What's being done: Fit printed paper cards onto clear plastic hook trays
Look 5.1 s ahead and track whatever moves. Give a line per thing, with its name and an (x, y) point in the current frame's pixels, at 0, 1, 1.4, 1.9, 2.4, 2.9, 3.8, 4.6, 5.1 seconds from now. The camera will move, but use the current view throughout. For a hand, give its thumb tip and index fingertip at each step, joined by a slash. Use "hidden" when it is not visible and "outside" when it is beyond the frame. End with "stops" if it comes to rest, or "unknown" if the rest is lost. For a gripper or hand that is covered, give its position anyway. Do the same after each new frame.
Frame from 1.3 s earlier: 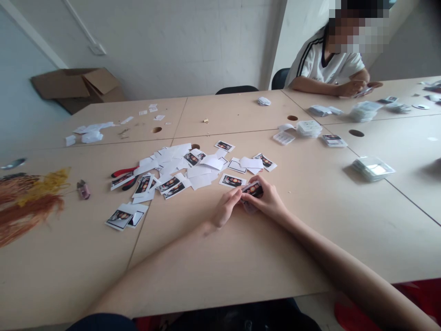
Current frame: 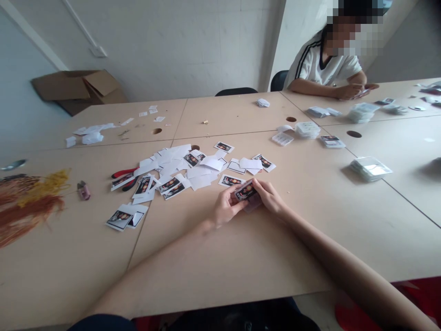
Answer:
printed paper card: (245, 191) (246, 190) (245, 190) (245, 186) (234, 180) (234, 183) hidden (324, 140) hidden
clear plastic hook tray: (249, 199) (250, 201) (249, 200) (246, 197) (239, 186) (240, 189) (255, 178) (327, 148) hidden
stack of carded plastic trays: (370, 168) (370, 168) (370, 168) (370, 168) (370, 168) (370, 168) (370, 168) (370, 168) (328, 177)
left hand: (250, 202)/(246, 185) (243, 190)/(249, 183) (241, 190)/(249, 182) (236, 187)/(240, 181) (229, 181)/(234, 180) (242, 191)/(237, 180) (234, 190)/(237, 177) (230, 187)/(242, 185) (232, 188)/(244, 191)
right hand: (254, 180)/(248, 192) (253, 180)/(250, 193) (250, 183)/(246, 191) (243, 192)/(247, 192) (249, 186)/(244, 175) (239, 204)/(243, 172) (263, 180)/(241, 178) (313, 161)/(339, 138) unknown

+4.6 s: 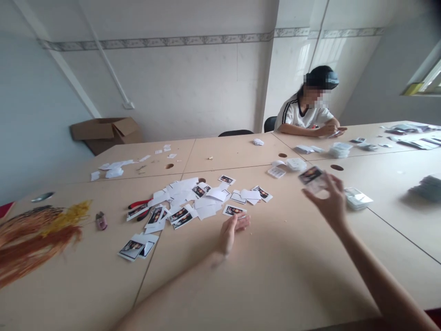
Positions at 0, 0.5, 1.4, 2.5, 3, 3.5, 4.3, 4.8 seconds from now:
stack of carded plastic trays: (357, 198) (323, 205) (243, 221) (247, 226) (297, 202) (317, 205) (354, 210) (354, 210)
left hand: (236, 215)/(247, 214) (239, 216)/(249, 219) (251, 236)/(247, 211) (256, 246)/(249, 215) (256, 249)/(249, 214) (256, 248)/(252, 219) (246, 227)/(243, 217) (237, 230)/(235, 225)

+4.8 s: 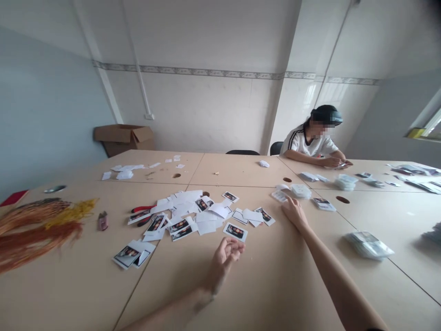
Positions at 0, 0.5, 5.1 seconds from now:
left hand: (239, 248)/(237, 244) (241, 256)/(240, 251) (224, 243)/(220, 234)

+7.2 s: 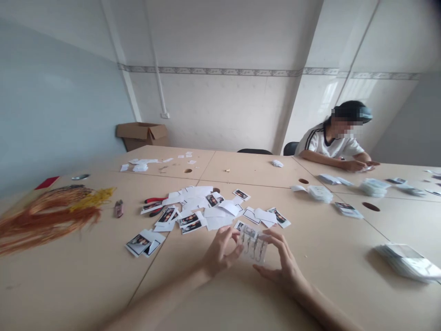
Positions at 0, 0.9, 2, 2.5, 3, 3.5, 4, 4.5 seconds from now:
clear plastic hook tray: (251, 246) (249, 260) (248, 265) stops
left hand: (241, 245)/(242, 238) (230, 226)/(231, 232) (195, 209)/(193, 208) (201, 212)/(200, 208) (200, 209)/(194, 197) (203, 213)/(202, 207) (204, 214)/(200, 204) (206, 214)/(205, 213)
right hand: (261, 263)/(265, 239) (261, 281)/(256, 243) (263, 273)/(253, 249) stops

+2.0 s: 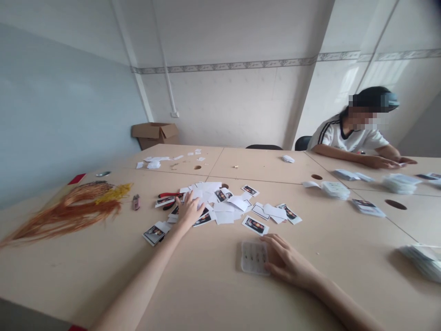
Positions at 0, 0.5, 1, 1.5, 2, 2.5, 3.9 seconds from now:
left hand: (204, 202)/(202, 202) (209, 206)/(208, 202) (208, 203)/(202, 191) (211, 207)/(210, 201) (212, 208)/(209, 198) (215, 208)/(213, 207) (206, 206)/(208, 200)

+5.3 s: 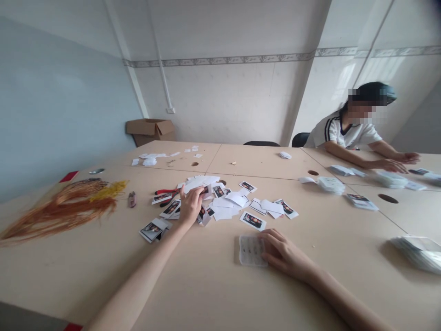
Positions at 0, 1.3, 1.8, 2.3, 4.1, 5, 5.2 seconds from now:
printed paper card: hidden hidden hidden hidden (237, 229) (273, 220) (284, 221)
white-backed paper cards: (204, 191) (188, 186) (193, 186) (198, 189) (225, 203) (224, 203) (231, 212)
left hand: (201, 195)/(206, 190) (187, 189)/(189, 184) (191, 191)/(193, 185) (197, 193)/(200, 186) (229, 210)/(236, 210) (223, 204)/(232, 209) (227, 211)/(232, 210)
right hand: (267, 255)/(258, 240) (268, 255)/(258, 239) (267, 255)/(258, 240) (267, 254)/(258, 241) (263, 265)/(255, 235) (283, 224)/(276, 216) (288, 220)/(283, 219)

